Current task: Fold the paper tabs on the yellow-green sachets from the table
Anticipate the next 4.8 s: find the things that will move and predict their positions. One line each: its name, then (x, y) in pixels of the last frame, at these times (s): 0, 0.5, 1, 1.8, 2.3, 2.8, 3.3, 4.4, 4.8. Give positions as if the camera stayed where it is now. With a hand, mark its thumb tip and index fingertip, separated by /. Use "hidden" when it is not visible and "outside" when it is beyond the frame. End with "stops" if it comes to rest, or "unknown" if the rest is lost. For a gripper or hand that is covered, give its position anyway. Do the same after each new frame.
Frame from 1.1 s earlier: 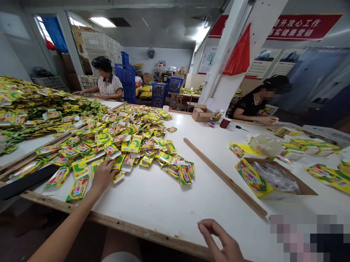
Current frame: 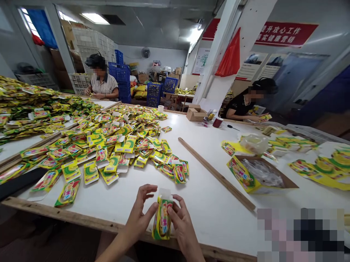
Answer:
yellow-green sachet: (163, 217) (165, 217) (165, 218) (166, 216) (200, 234) hidden hidden hidden hidden
yellow-green sachet: (113, 163) (113, 163) (113, 163) (113, 163) (113, 163) (107, 170) (164, 209) (157, 216) (157, 217)
left hand: (157, 203)/(157, 190) (163, 207)/(165, 203) (166, 204)/(166, 203) (165, 199)/(166, 202) (141, 185)/(140, 177) (114, 171)/(111, 167) (161, 207)/(159, 192) (158, 200)/(158, 200) (157, 205)/(159, 207)
right hand: (169, 207)/(170, 197) (170, 206)/(169, 204) (170, 206)/(167, 205) (171, 200)/(169, 205) (204, 220)/(203, 222) (185, 228)/(184, 222) (169, 206)/(176, 198) (162, 199)/(160, 202) (162, 207)/(158, 206)

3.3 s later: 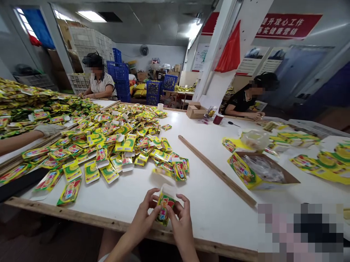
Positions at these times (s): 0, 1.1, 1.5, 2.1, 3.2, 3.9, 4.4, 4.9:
yellow-green sachet: (165, 206) (157, 213) (157, 214) hidden hidden hidden hidden hidden
yellow-green sachet: hidden (174, 192) (174, 192) (175, 196) (158, 213) (159, 211) (197, 233) hidden
left hand: (161, 205)/(159, 190) (158, 197)/(158, 197) (157, 202)/(160, 204) (169, 204)/(170, 198) (157, 201)/(159, 197) (159, 198)/(160, 199) (144, 189)/(144, 182) (122, 166)/(123, 160)
right hand: (169, 203)/(176, 195) (162, 196)/(160, 199) (162, 204)/(159, 203) (206, 227)/(202, 224) (167, 203)/(164, 199) (165, 198)/(163, 201) (198, 219)/(198, 220) (186, 219)/(182, 223)

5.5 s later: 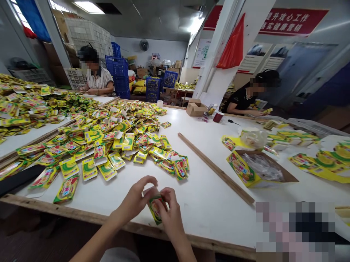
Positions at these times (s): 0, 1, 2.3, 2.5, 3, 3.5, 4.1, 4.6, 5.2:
yellow-green sachet: (180, 169) (180, 169) (180, 168) (168, 181) (163, 210) (163, 213) stops
left hand: (153, 189)/(156, 185) (161, 198)/(162, 196) (158, 201)/(159, 201) (156, 197)/(154, 187) (162, 205)/(162, 190) (161, 201)/(162, 194) (163, 195)/(164, 195) (162, 197)/(165, 199) (161, 200)/(162, 199)
right hand: (159, 200)/(162, 192) (167, 199)/(165, 198) (178, 177)/(182, 168) (167, 191)/(173, 177) (168, 199)/(165, 195) (167, 199)/(165, 196) (167, 195)/(165, 197) (167, 201)/(165, 200) (165, 202)/(164, 200)

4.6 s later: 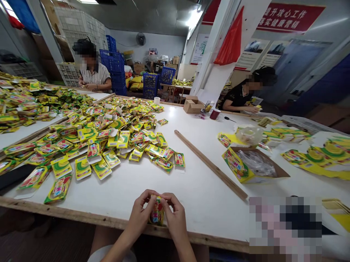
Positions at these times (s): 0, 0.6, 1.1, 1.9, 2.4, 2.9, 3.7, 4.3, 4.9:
yellow-green sachet: (157, 210) (156, 211) (155, 211) (154, 212) (187, 224) hidden hidden hidden hidden
yellow-green sachet: (102, 168) (102, 168) (102, 168) (102, 168) (102, 168) (107, 175) (152, 206) (154, 211) (154, 209)
left hand: (156, 195)/(160, 196) (156, 197)/(157, 196) (155, 192)/(158, 194) (154, 200)/(157, 201) (148, 190)/(150, 181) (113, 174)/(117, 175) (150, 199)/(153, 198) (154, 198)/(156, 198) (155, 192)/(157, 194)
right hand: (162, 198)/(160, 197) (160, 200)/(159, 198) (160, 201)/(157, 197) (158, 203)/(157, 198) (195, 215)/(190, 210) (182, 218)/(181, 214) (160, 199)/(158, 193) (160, 200)/(157, 197) (160, 192)/(158, 195)

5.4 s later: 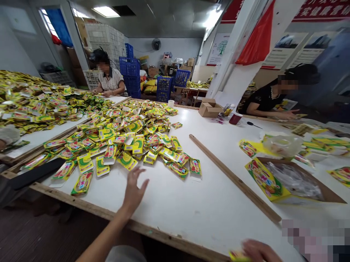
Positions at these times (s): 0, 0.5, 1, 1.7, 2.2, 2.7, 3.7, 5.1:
yellow-green sachet: (127, 161) (135, 168) (171, 231) (167, 234) (166, 231) (163, 232) (180, 213) (170, 221)
left hand: (145, 179)/(145, 170) (133, 173)/(140, 169) (160, 235)/(171, 232) (164, 214)/(164, 197) (164, 212)/(166, 196) (162, 209)/(165, 193) (162, 203)/(165, 199) (171, 201)/(173, 202)

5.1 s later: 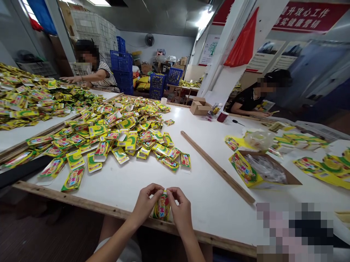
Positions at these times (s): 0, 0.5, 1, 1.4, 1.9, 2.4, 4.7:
yellow-green sachet: (162, 206) (181, 214) hidden hidden hidden hidden hidden
yellow-green sachet: (120, 155) (120, 155) (120, 155) (119, 154) (160, 201) (163, 205) hidden
yellow-green sachet: (131, 141) (131, 141) (131, 141) (131, 141) (131, 141) (131, 141) (132, 160)
left hand: (163, 190)/(165, 191) (153, 184)/(156, 179) (133, 170)/(135, 162) (124, 170)/(126, 162) (159, 192)/(160, 185) (161, 195)/(166, 192) (138, 166)/(132, 159)
right hand: (167, 191)/(166, 192) (189, 203)/(186, 204) (195, 217)/(193, 217) (171, 212)/(169, 216) (166, 198)/(168, 195) (172, 192)/(170, 191) (178, 213)/(177, 218)

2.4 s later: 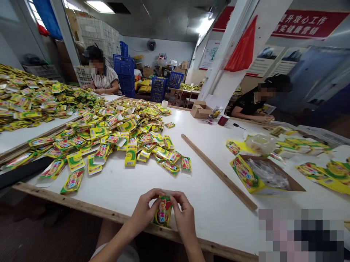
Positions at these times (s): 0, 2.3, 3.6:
yellow-green sachet: (131, 157) (133, 162) (167, 215)
left hand: (161, 199)/(165, 196) (139, 169)/(132, 162) (166, 198)/(168, 198)
right hand: (172, 197)/(170, 195) (178, 219)/(177, 224) (172, 201)/(171, 198)

